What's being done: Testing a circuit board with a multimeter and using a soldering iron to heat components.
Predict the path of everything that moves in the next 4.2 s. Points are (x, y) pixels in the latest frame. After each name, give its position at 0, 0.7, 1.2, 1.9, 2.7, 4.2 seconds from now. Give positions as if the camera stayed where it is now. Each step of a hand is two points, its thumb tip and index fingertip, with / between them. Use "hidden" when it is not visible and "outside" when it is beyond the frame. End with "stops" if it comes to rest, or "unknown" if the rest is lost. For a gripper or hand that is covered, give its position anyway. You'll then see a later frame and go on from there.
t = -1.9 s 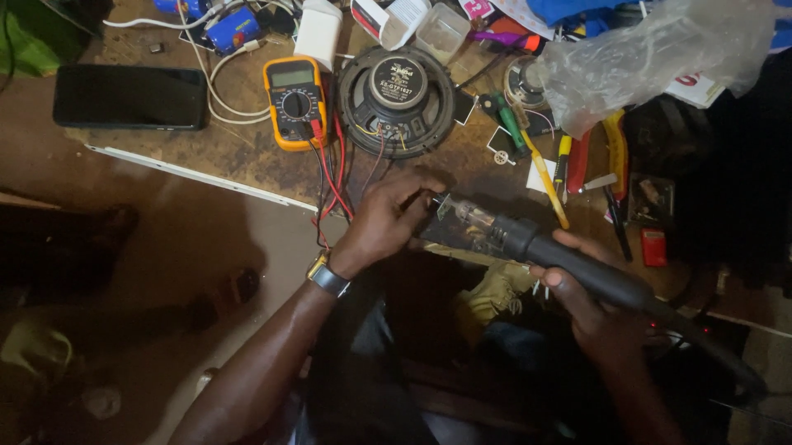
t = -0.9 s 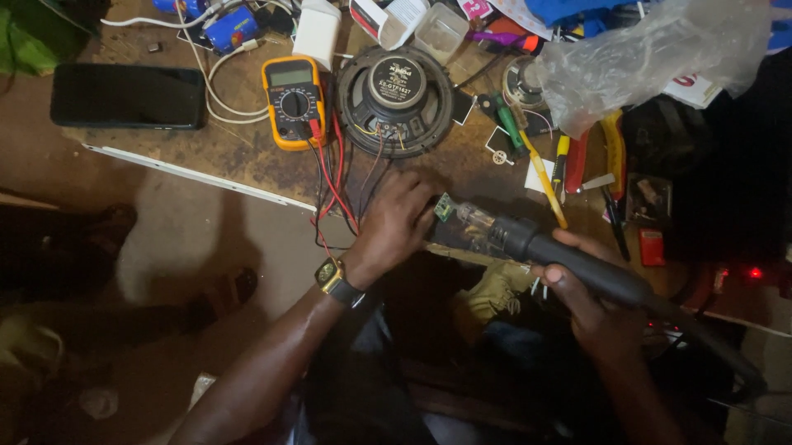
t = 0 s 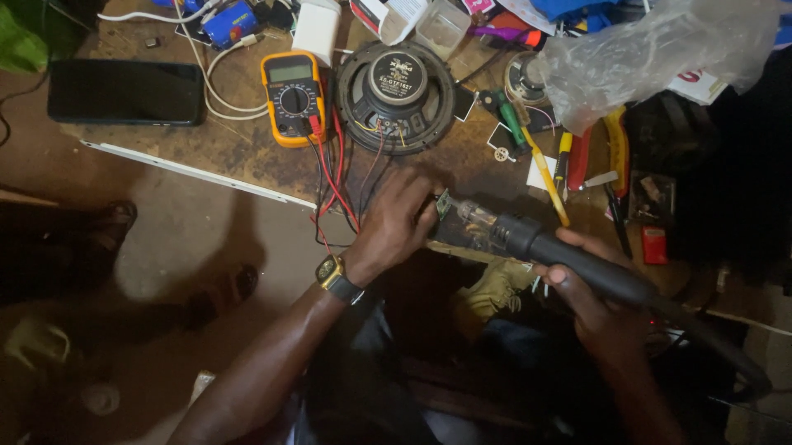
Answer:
left hand: (429, 203)/(437, 196) (430, 190)/(432, 176) (429, 187)/(427, 178) (427, 188)/(423, 175) (429, 186)/(426, 170) (424, 191)/(424, 190)

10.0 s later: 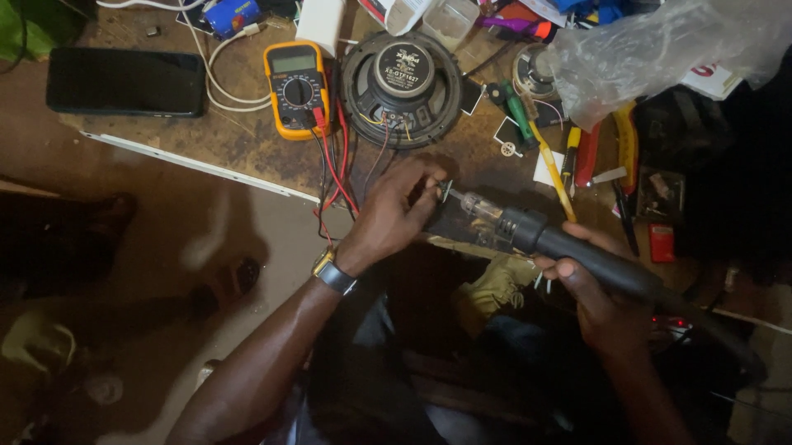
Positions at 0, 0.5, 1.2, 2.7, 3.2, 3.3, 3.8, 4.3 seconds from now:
left hand: (431, 189)/(442, 181) (430, 190)/(442, 184) (428, 191)/(448, 180) (426, 191)/(451, 176) (425, 189)/(439, 177) (424, 188)/(443, 178) (423, 189)/(447, 177) (428, 188)/(438, 163)

